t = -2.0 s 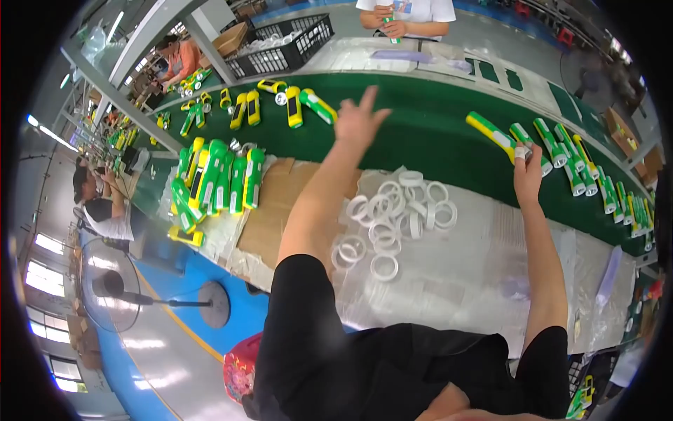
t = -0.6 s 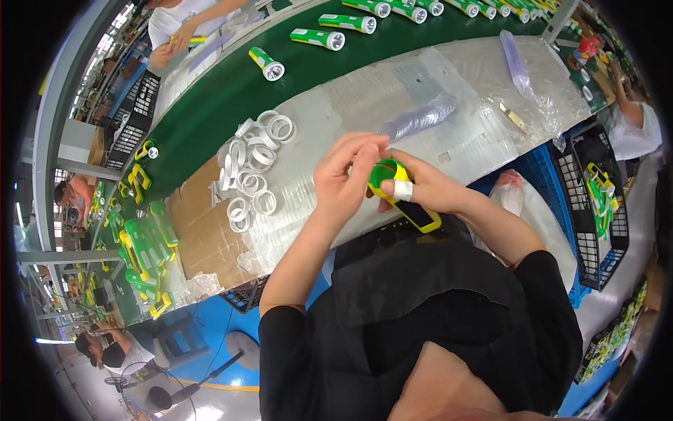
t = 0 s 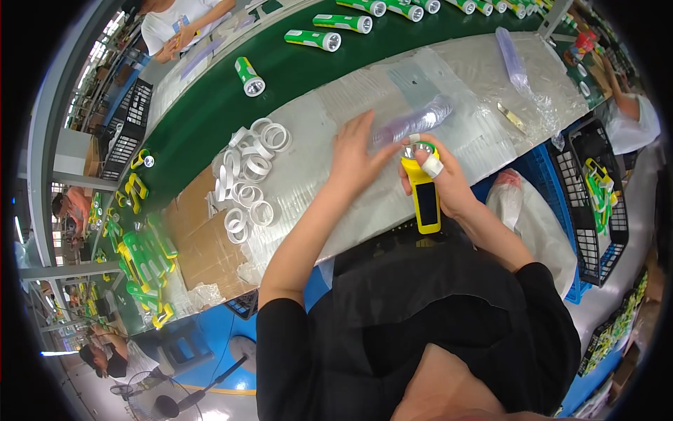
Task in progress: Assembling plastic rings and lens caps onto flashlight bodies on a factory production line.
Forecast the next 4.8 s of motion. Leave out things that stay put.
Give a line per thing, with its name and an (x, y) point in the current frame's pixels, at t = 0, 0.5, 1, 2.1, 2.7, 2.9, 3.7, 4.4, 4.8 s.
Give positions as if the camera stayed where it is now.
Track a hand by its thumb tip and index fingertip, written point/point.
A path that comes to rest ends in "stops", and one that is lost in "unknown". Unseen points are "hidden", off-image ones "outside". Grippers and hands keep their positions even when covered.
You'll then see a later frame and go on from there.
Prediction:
green and yellow flashlight: (423, 187) (403, 195) (362, 163) (353, 153) (363, 148) (364, 151) (362, 151) (363, 152) (373, 143)
white plastic ring: hidden hidden hidden (338, 130) (371, 120) (372, 115) (365, 117) (371, 117) (399, 108)
clear plastic lens: (379, 135) (385, 165) (355, 132) (340, 129) (372, 120) (371, 120) (366, 117) (371, 116) (401, 107)
left hand: (389, 142)/(374, 113) (374, 171)/(382, 142) (318, 128)/(301, 99) (352, 165)/(342, 127) (380, 149)/(370, 122) (379, 145)/(371, 119) (375, 142)/(368, 116) (379, 139)/(372, 116) (399, 169)/(363, 91)
right hand: (418, 149)/(402, 143) (384, 166)/(371, 156) (347, 137)/(336, 132) (353, 147)/(342, 101) (392, 134)/(381, 116) (380, 125)/(386, 101) (371, 136)/(377, 97) (367, 143)/(374, 105) (396, 136)/(385, 98)

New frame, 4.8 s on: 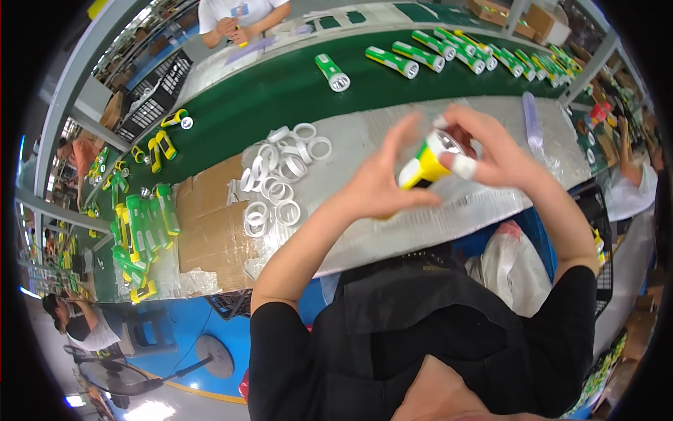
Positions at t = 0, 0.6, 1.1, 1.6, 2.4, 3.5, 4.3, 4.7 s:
green and yellow flashlight: (426, 166) (381, 62) (392, 61) stops
green and yellow flashlight: hidden hidden (186, 171) (402, 199) (434, 219) (398, 197) (387, 171) (397, 172)
white plastic ring: (448, 144) (419, 62) (407, 71) stops
white plastic ring: hidden hidden hidden hidden hidden hidden (370, 138) (389, 147)
clear plastic lens: hidden hidden hidden hidden hidden (392, 167) (391, 153) (390, 146)
left hand: (433, 196)/(419, 123) (246, 123)/(220, 107) (195, 181)/(179, 175) (341, 157)/(342, 149) (417, 176)/(410, 147) (376, 173)/(386, 149) (376, 161)/(371, 141) (390, 177)/(392, 145)
right hand: (442, 166)/(438, 134) (410, 56)/(414, 54) (358, 87)/(355, 84) (405, 161)/(376, 161) (436, 185)/(420, 178) (391, 169)/(376, 162) (372, 158)/(366, 141) (399, 163)/(397, 121)

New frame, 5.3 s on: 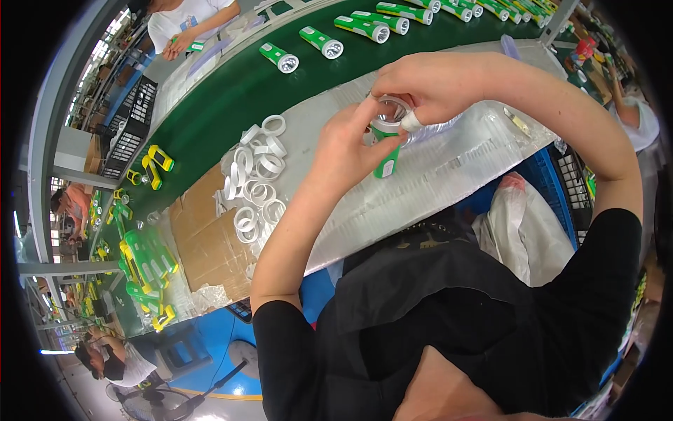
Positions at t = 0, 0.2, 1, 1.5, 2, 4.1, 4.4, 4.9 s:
green and yellow flashlight: (387, 143) (387, 142) (402, 138) (335, 17) (312, 38) (331, 34) stops
green and yellow flashlight: hidden hidden hidden hidden (137, 237) (411, 196) (383, 175) (360, 135)
white plastic ring: (390, 113) (389, 106) (419, 119) (372, 15) (331, 44) (346, 41) stops
white plastic ring: hidden hidden hidden hidden hidden hidden (269, 120) (288, 91)
clear plastic lens: (390, 113) (395, 113) (423, 117) hidden hidden hidden hidden hidden
clear plastic lens: hidden hidden hidden hidden hidden (390, 166) (371, 143) (348, 112)
left hand: (401, 138)/(391, 109) (398, 134)/(388, 108) (416, 191)/(405, 114) (193, 141)/(162, 136) (148, 246)/(130, 242) (383, 176)/(392, 148) (361, 151)/(371, 131) (298, 110)/(292, 104)
right hand: (412, 119)/(400, 103) (394, 116)/(410, 93) (410, 140)/(400, 100) (363, 18)/(371, 8) (319, 41)/(319, 25) (389, 171)/(373, 162) (366, 150)/(350, 142) (342, 119)/(332, 105)

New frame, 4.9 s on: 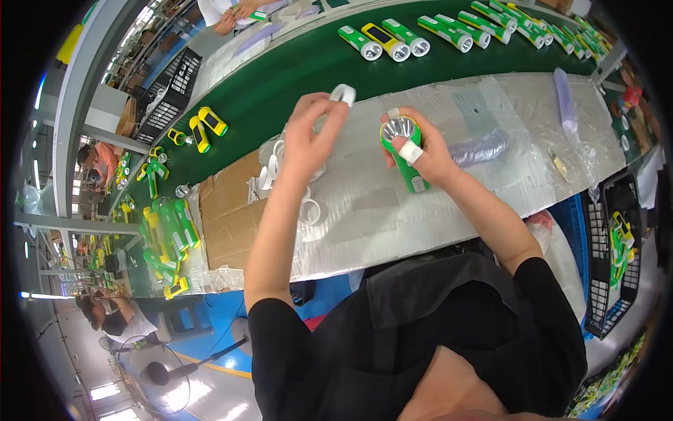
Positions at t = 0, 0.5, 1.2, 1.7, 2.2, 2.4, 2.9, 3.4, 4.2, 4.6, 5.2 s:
green and yellow flashlight: (407, 156) (414, 166) (428, 167) (428, 165) (428, 166) (428, 166) (427, 168) (424, 166) (351, 75) (356, 50) (374, 52)
green and yellow flashlight: hidden hidden hidden hidden hidden hidden hidden hidden (149, 251) (159, 230) (321, 185)
white plastic ring: (342, 98) (397, 136) (436, 143) (438, 134) (436, 134) (434, 133) (431, 133) (431, 131) (388, 54) (377, 60) (393, 60)
clear plastic lens: (399, 131) (413, 133) (436, 138) hidden hidden hidden hidden hidden hidden hidden hidden
left hand: (348, 117)/(343, 109) (404, 164)/(398, 137) (441, 167)/(433, 140) (446, 154)/(439, 130) (445, 155)/(440, 133) (446, 154)/(438, 130) (445, 152)/(434, 128) (442, 149)/(433, 125) (273, 126)/(239, 108) (174, 238)/(157, 230) (349, 198)/(327, 166)
right hand: (392, 137)/(384, 119) (407, 145)/(395, 113) (457, 153)/(445, 135) (438, 144)/(450, 113) (431, 149)/(450, 117) (432, 134)/(446, 104) (429, 139)/(451, 108) (429, 139)/(437, 113) (381, 47)/(382, 45) (374, 60)/(381, 42) (325, 164)/(326, 136)

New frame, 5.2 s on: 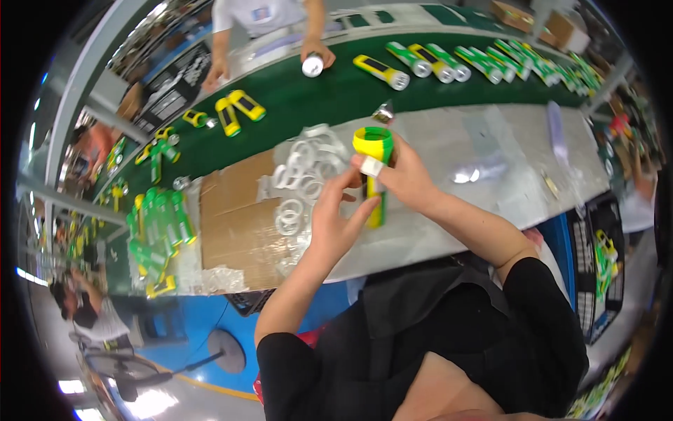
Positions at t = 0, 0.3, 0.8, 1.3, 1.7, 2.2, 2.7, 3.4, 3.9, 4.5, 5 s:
green and yellow flashlight: (373, 174) (464, 231) (484, 228) (492, 225) (467, 237) (430, 201) (434, 195) (453, 198) (459, 197) (458, 195) (450, 194)
white plastic ring: hidden hidden hidden hidden hidden hidden (404, 164) (444, 169) (464, 171) (465, 162) (459, 157)
clear plastic lens: hidden hidden hidden (438, 171) (449, 211) (421, 176) (420, 174) (443, 169) (463, 171) (464, 162) hidden
left hand: (373, 200)/(357, 167) (439, 156)/(448, 150) (486, 206)/(486, 179) (445, 186)/(446, 156) (443, 218)/(455, 196) (371, 202)/(341, 173) (409, 188)/(402, 159) (439, 204)/(445, 170) (465, 195)/(464, 171) (465, 185)/(464, 165) (466, 179)/(465, 160)
right hand: (360, 163)/(360, 139) (445, 231)/(425, 206) (465, 201)/(452, 185) (489, 198)/(470, 187) (450, 213)/(433, 200) (421, 184)/(405, 168) (415, 185)/(403, 159) (452, 187)/(454, 156) (480, 181)/(465, 161) (469, 188)/(471, 157) (455, 174)/(469, 152)

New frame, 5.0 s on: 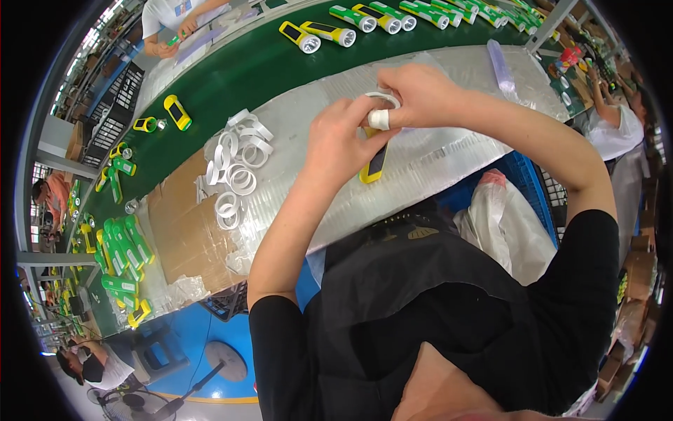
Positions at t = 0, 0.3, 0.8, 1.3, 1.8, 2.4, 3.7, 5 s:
green and yellow flashlight: (375, 147) (374, 147) (372, 144) (367, 162) (279, 42) (294, 44) stops
green and yellow flashlight: (177, 112) (177, 112) (177, 112) (177, 112) (176, 95) (296, 77) (438, 165) (324, 137)
white plastic ring: (381, 107) (377, 110) (373, 106) (391, 103) (304, 43) (311, 48) stops
clear plastic lens: hidden hidden hidden hidden hidden hidden (374, 130) (336, 127)
left hand: (394, 129)/(386, 108) (391, 133)/(379, 110) (386, 129)/(376, 106) (391, 184)/(400, 158) (214, 96)/(193, 88) (323, 142)/(316, 114) (383, 140)/(377, 114) (271, 175)/(254, 170)
right hand: (380, 127)/(393, 101) (370, 131)/(396, 100) (366, 119)/(385, 94) (380, 102)/(369, 92) (291, 45)/(306, 32) (302, 63)/(300, 79) (424, 144)/(404, 141) (334, 131)/(320, 114)

